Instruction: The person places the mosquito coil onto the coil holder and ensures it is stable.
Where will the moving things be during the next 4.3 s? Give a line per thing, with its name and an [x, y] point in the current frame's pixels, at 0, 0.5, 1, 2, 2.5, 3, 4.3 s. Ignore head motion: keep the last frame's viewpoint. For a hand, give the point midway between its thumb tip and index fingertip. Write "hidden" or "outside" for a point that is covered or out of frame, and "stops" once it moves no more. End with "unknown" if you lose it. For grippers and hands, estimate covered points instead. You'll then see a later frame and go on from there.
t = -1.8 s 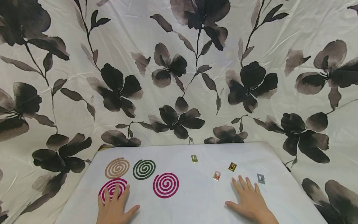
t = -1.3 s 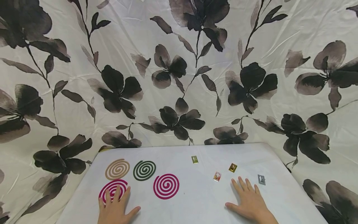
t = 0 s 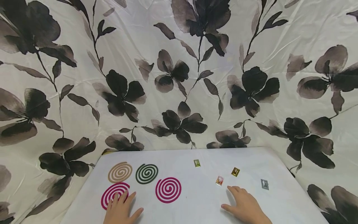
left hand: [136, 201] [138, 200] [143, 199] [146, 200] [147, 198] [148, 196] [152, 190]
right hand: [219, 195] [214, 195] [208, 195] [198, 194] [190, 190] [183, 188] [174, 183]

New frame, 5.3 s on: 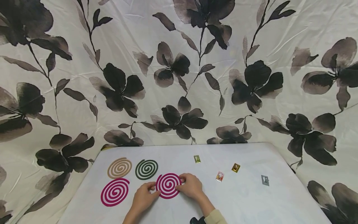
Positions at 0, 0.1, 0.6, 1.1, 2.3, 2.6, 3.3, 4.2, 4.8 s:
magenta spiral mosquito coil: [168, 186] [168, 186] [169, 184] [171, 184] [173, 182] [174, 182] [178, 180] [181, 179] [183, 177]
left hand: [154, 185] [154, 185] [154, 182] [156, 181] [159, 176] [161, 176] [164, 175] [167, 175] [169, 173]
right hand: [172, 181] [173, 181] [173, 180] [175, 178] [176, 177] [177, 176] [181, 175] [182, 175] [184, 173]

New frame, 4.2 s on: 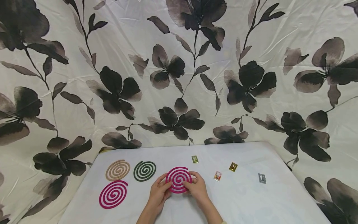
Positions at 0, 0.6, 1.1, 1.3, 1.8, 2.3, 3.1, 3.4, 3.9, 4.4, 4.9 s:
magenta spiral mosquito coil: [179, 180] [180, 178] [181, 174] [182, 172] [184, 170] [186, 168] [187, 163] [187, 163] [187, 160] [188, 157] [189, 155]
left hand: [165, 175] [167, 174] [168, 171] [169, 169] [171, 167] [173, 165] [175, 161] [174, 160] [175, 158] [176, 155] [179, 152]
right hand: [180, 176] [182, 174] [182, 172] [183, 171] [184, 169] [186, 166] [187, 162] [187, 161] [187, 159] [188, 156] [188, 154]

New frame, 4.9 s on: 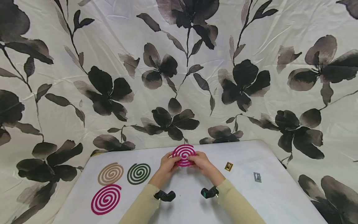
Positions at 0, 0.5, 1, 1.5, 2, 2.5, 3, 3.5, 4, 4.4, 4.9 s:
magenta spiral mosquito coil: [184, 156] [187, 153] [189, 150] [191, 151] [190, 153] [190, 154] [190, 154] [190, 155] stops
left hand: [173, 153] [176, 150] [179, 149] [181, 149] [181, 151] [181, 152] [180, 152] [181, 153] stops
right hand: [183, 155] [185, 151] [188, 149] [189, 149] [189, 151] [188, 151] [188, 151] [188, 153] stops

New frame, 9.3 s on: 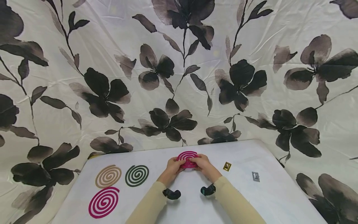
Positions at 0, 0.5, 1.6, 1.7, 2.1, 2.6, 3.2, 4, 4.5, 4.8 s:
left hand: [178, 158] [174, 160] [172, 172] [171, 173] [169, 177] [160, 181] [151, 185] [122, 194] [107, 198] [100, 200]
right hand: [187, 156] [188, 159] [184, 174] [183, 176] [178, 178] [173, 178] [167, 183] [155, 188] [150, 191] [147, 192]

